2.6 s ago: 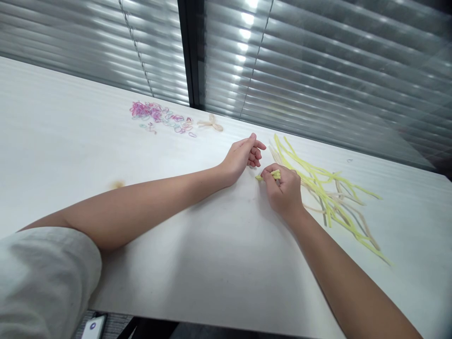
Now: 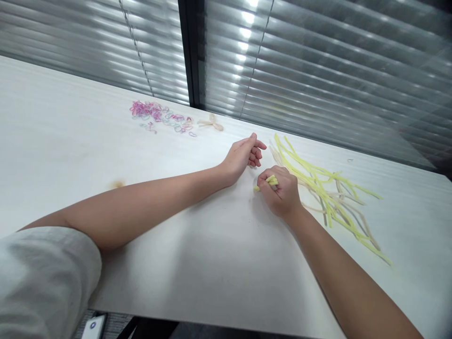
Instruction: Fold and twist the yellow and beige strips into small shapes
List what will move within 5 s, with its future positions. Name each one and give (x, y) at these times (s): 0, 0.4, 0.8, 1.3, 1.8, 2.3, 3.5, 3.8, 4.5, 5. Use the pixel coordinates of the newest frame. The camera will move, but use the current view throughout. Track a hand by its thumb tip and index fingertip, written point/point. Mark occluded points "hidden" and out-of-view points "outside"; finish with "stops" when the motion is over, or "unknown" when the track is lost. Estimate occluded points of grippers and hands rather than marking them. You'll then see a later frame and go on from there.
short folded yellow pipe cleaner: (268, 182) (268, 180) (271, 178) (274, 175) (283, 165) (271, 173) (269, 176) stops
yellow pipe cleaner: (326, 174) (326, 174) (326, 174) (326, 174) (326, 174) (326, 174) (326, 170) (326, 170) (359, 151) (367, 141)
left hand: (258, 128)/(265, 149) (257, 128)/(265, 149) (259, 127)/(265, 149) (258, 130)/(264, 148) (256, 130)/(260, 146) (259, 131)/(261, 145) (265, 141)/(263, 150) stops
right hand: (263, 180)/(262, 188) (263, 178)/(262, 187) (268, 176)/(269, 186) (271, 174)/(271, 186) (277, 163)/(273, 173) (267, 160)/(269, 161) (339, 174)/(329, 174) (337, 175)/(328, 174) (365, 153)/(353, 153) (370, 143)/(357, 143)

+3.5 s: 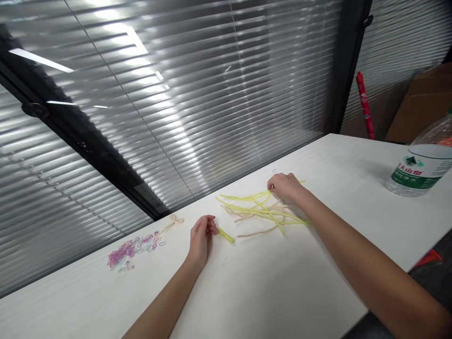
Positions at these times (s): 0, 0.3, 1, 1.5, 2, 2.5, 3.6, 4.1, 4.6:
yellow pipe cleaner: (267, 192) (267, 193) (264, 175) (257, 173) (237, 197) (224, 213) (225, 219) (220, 218) (213, 216)
right hand: (275, 189)/(271, 193) (275, 190)/(271, 193) (267, 174)/(265, 176) (258, 173)/(256, 175) (243, 193)/(242, 197) (241, 208)/(232, 212) (237, 215)/(235, 222) (237, 219)/(234, 226) (242, 220)/(233, 228)

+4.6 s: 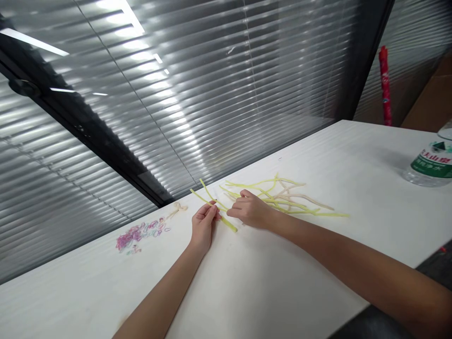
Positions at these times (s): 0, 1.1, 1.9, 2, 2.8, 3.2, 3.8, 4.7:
yellow pipe cleaner: (216, 203) (221, 214) (216, 212) (217, 212) (220, 220) (220, 218) (225, 220) (225, 214)
left hand: (217, 205)/(217, 205) (224, 214)/(224, 223) (220, 210)/(222, 217) (220, 210)/(222, 217) (223, 213)/(224, 220) (223, 215)/(225, 220) (229, 224)/(228, 231) (228, 216)/(230, 225)
right hand: (245, 208)/(237, 216) (237, 197)/(228, 198) (227, 222)/(222, 223) (228, 224)/(220, 224) (225, 227)/(226, 231) (221, 220)/(226, 217) (228, 202)/(236, 202) (222, 215)/(224, 209)

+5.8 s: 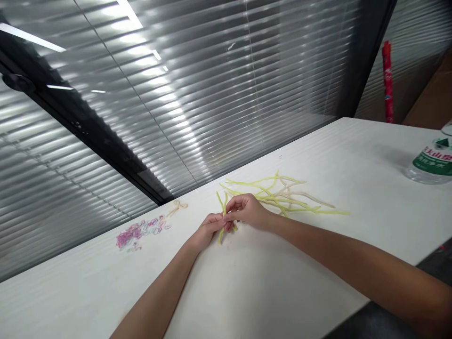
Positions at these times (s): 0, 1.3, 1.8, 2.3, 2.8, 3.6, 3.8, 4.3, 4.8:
yellow pipe cleaner: (225, 216) (225, 219) (229, 224) (230, 227) (230, 223) (216, 207) (217, 208) (218, 208) (220, 203)
left hand: (228, 219)/(227, 231) (216, 206)/(233, 225) (227, 217)/(234, 220) (232, 222)/(237, 216) (230, 216)/(231, 211) (220, 206)/(215, 208) (221, 207)/(216, 206) (221, 206)/(216, 206) (220, 206)/(218, 197)
right hand: (224, 219)/(227, 214) (230, 211)/(221, 215) (232, 211)/(230, 218) (231, 213)/(234, 218) (232, 208)/(225, 210) (234, 205)/(233, 212) (236, 204)/(235, 212) (234, 204)/(233, 210) (231, 206)/(229, 205)

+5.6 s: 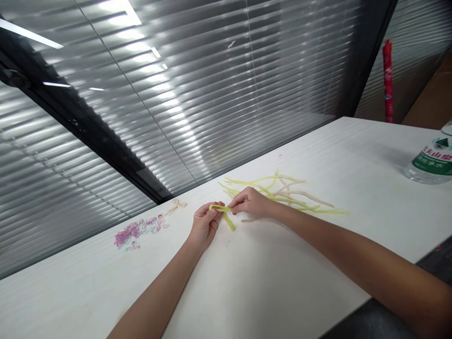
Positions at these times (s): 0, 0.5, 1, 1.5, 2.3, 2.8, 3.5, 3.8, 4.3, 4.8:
yellow pipe cleaner: (220, 208) (220, 212) (220, 208) (222, 205) (223, 201) (227, 200) (237, 202) (236, 203) (237, 201) (237, 211)
left hand: (217, 208)/(215, 204) (216, 208)/(213, 211) (214, 205)/(213, 204) (214, 205)/(214, 199) (213, 203)/(221, 201) (222, 207)/(225, 206) (229, 212)/(234, 216) (229, 213)/(234, 211) (227, 210)/(231, 206) (224, 208)/(225, 204)
right hand: (232, 211)/(227, 211) (232, 212)/(227, 213) (230, 206)/(228, 208) (231, 205)/(230, 205) (235, 196)/(231, 197) (229, 201)/(227, 187) (225, 209)/(225, 209) (225, 208)/(226, 211) (227, 207)/(229, 209) (231, 218)/(232, 219)

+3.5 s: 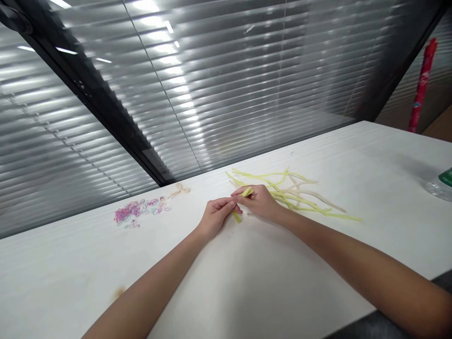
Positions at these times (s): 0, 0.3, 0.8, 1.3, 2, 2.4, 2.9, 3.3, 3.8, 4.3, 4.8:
yellow pipe cleaner: (245, 193) (244, 194) (245, 193) (243, 202) (242, 205) (243, 205) (247, 200) (247, 200) (248, 199) (242, 202) (243, 202)
left hand: (235, 202)/(240, 207) (235, 203)/(240, 202) (234, 200)/(238, 197) (229, 198)/(231, 194) (228, 200)/(231, 197) stops
right hand: (233, 199)/(231, 199) (233, 198)/(233, 201) (234, 197)/(236, 199) (236, 209)/(237, 210) (240, 213)/(237, 213) (238, 212)/(237, 212) (242, 208)/(241, 208) (242, 207)/(241, 208) (243, 207)/(242, 207) (239, 205)/(235, 204) (241, 205)/(235, 205)

